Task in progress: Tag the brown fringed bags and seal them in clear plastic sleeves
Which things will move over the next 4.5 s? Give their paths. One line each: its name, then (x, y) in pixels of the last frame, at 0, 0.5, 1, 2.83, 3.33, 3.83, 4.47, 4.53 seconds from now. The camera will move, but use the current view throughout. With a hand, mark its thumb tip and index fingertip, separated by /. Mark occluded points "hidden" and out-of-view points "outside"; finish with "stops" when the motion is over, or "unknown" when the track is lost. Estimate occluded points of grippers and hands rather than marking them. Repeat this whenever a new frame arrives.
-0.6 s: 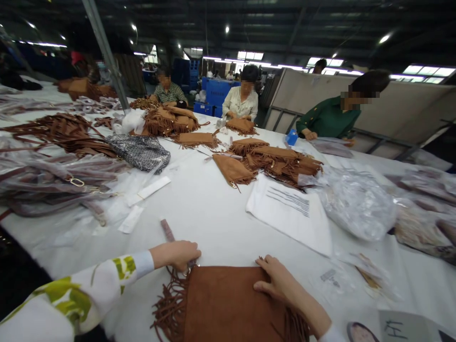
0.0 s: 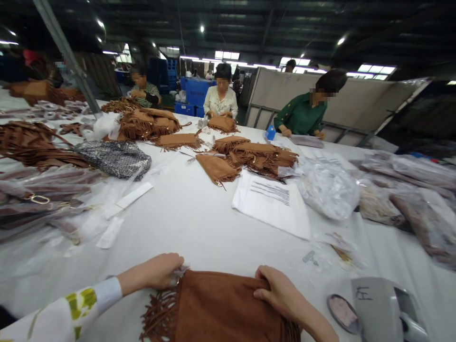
brown fringed bag: (224, 309) (225, 303) (265, 253) (244, 296) stops
tan paper tag with string: (342, 254) (342, 254) (342, 254) (342, 254) (342, 251) (294, 285) (261, 306) (260, 308)
right hand: (261, 292)/(261, 286) (272, 313)/(270, 306) (320, 289)/(313, 289) (358, 285)/(349, 282) (351, 245)/(353, 249) (315, 264)/(311, 272) (262, 300)/(267, 313) (260, 301)/(265, 316)

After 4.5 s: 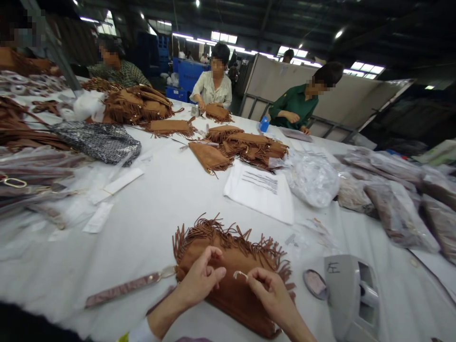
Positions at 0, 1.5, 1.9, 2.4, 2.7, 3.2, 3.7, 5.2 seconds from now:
brown fringed bag: (232, 280) (234, 268) (234, 266) (233, 264) (232, 265) stops
tan paper tag with string: (246, 280) (235, 281) (227, 281) (222, 278) (217, 277) stops
left hand: (226, 269)/(223, 259) (175, 257)/(175, 272) (176, 264)/(177, 270) (175, 266)/(178, 269) (175, 267)/(179, 269) (178, 276)/(179, 253) (176, 261)/(175, 272) (174, 259)/(174, 262)
right hand: (247, 275)/(250, 287) (202, 265)/(200, 271) (187, 266)/(185, 274) (186, 264)/(185, 271) (182, 265)/(183, 273) (183, 260)/(180, 266) (179, 264)/(176, 265) (183, 264)/(180, 270)

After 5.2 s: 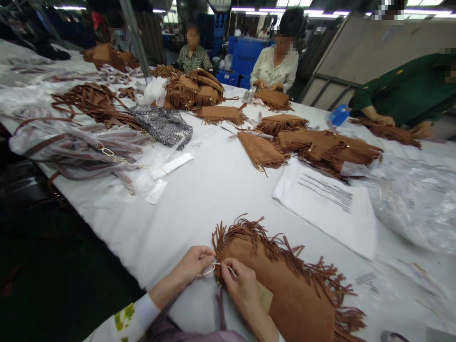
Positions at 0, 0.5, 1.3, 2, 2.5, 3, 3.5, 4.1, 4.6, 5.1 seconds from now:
tan paper tag with string: (265, 297) (263, 297) (263, 300) (246, 297) (233, 295) (231, 286) (226, 280) (225, 250) (224, 267) (192, 236)
left hand: (218, 256)/(215, 256) (217, 261)/(217, 258) (217, 263)/(212, 265) (211, 238)/(210, 247) (216, 227)/(216, 235) (211, 247)/(205, 242) (215, 241)/(212, 253) (214, 246)/(215, 238) (224, 250)/(225, 245) (188, 221)/(187, 217)
right hand: (225, 264)/(222, 269) (220, 266)/(216, 269) (222, 267)/(218, 262) (226, 258)/(220, 258) (220, 252)/(218, 260) (224, 251)/(223, 257) (226, 259)/(225, 258) (228, 249)/(226, 247) (223, 257)/(217, 250) (256, 289)/(255, 276)

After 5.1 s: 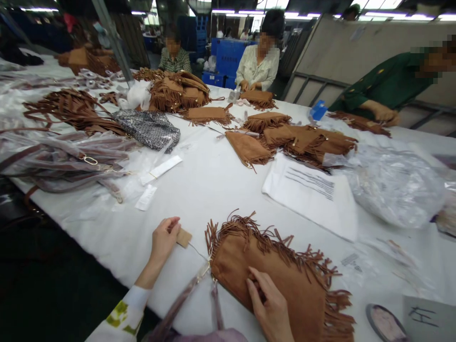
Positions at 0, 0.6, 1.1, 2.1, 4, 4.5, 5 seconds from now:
brown fringed bag: (269, 277) (278, 294) (285, 296) (284, 292) hidden hidden (317, 335)
tan paper tag with string: (183, 237) (206, 256) (206, 256) (206, 256) hidden hidden (240, 276)
left hand: (181, 223)/(180, 219) (215, 276)/(211, 271) (223, 274)/(218, 278) (227, 270)/(226, 269) unknown
right hand: (251, 282)/(249, 270) outside outside (309, 316)/(295, 301) unknown

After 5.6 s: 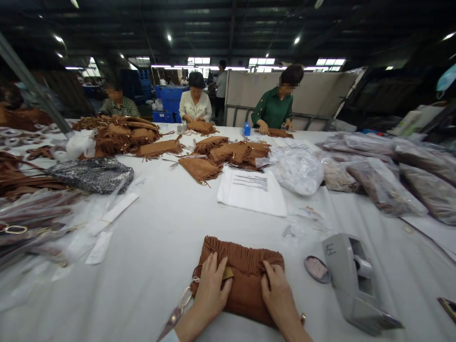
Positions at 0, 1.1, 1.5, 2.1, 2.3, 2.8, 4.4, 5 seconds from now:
tan paper tag with string: (227, 273) (223, 274) (218, 272) (219, 269) (219, 269) (219, 269) (222, 276) (223, 272)
left hand: (226, 278)/(225, 257) (204, 295)/(219, 279) (166, 337)/(190, 329) (217, 304)/(221, 300) (223, 305)/(225, 302) (200, 280)/(193, 265) (220, 288)/(218, 271) (215, 282)/(219, 273)
right hand: (265, 273)/(259, 260) (240, 293)/(239, 276) (224, 296)/(220, 276) (227, 307)/(225, 278) (223, 330)/(220, 296) (252, 320)/(247, 292) (290, 238)/(291, 232) (300, 236)/(304, 238)

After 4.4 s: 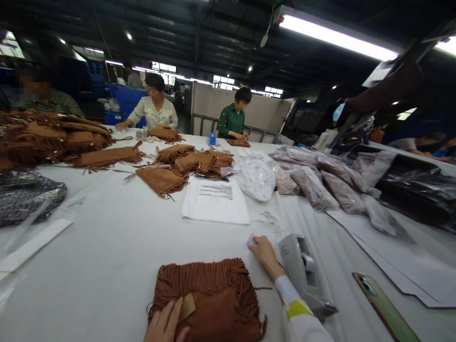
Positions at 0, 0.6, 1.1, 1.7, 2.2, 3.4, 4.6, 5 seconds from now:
brown fringed bag: (205, 302) (205, 302) (205, 302) (205, 302) (205, 302) (203, 313) (200, 299) (205, 276)
tan paper tag with string: (186, 307) (186, 302) (186, 298) (137, 302) (180, 307) hidden hidden hidden
small clear plastic sleeve: (253, 241) (254, 242) (257, 244) (172, 310) (172, 309) hidden hidden hidden
left hand: (183, 322)/(181, 301) (177, 318)/(183, 303) (180, 309)/(187, 306) (130, 313)/(133, 312) (172, 319)/(178, 315) unknown
right hand: (252, 244)/(253, 238) (260, 241)/(264, 241) (261, 242)/(261, 243) (167, 319)/(164, 326) (210, 316)/(205, 311) (244, 276)/(246, 264) (235, 313)/(231, 319) (228, 218)/(227, 225)

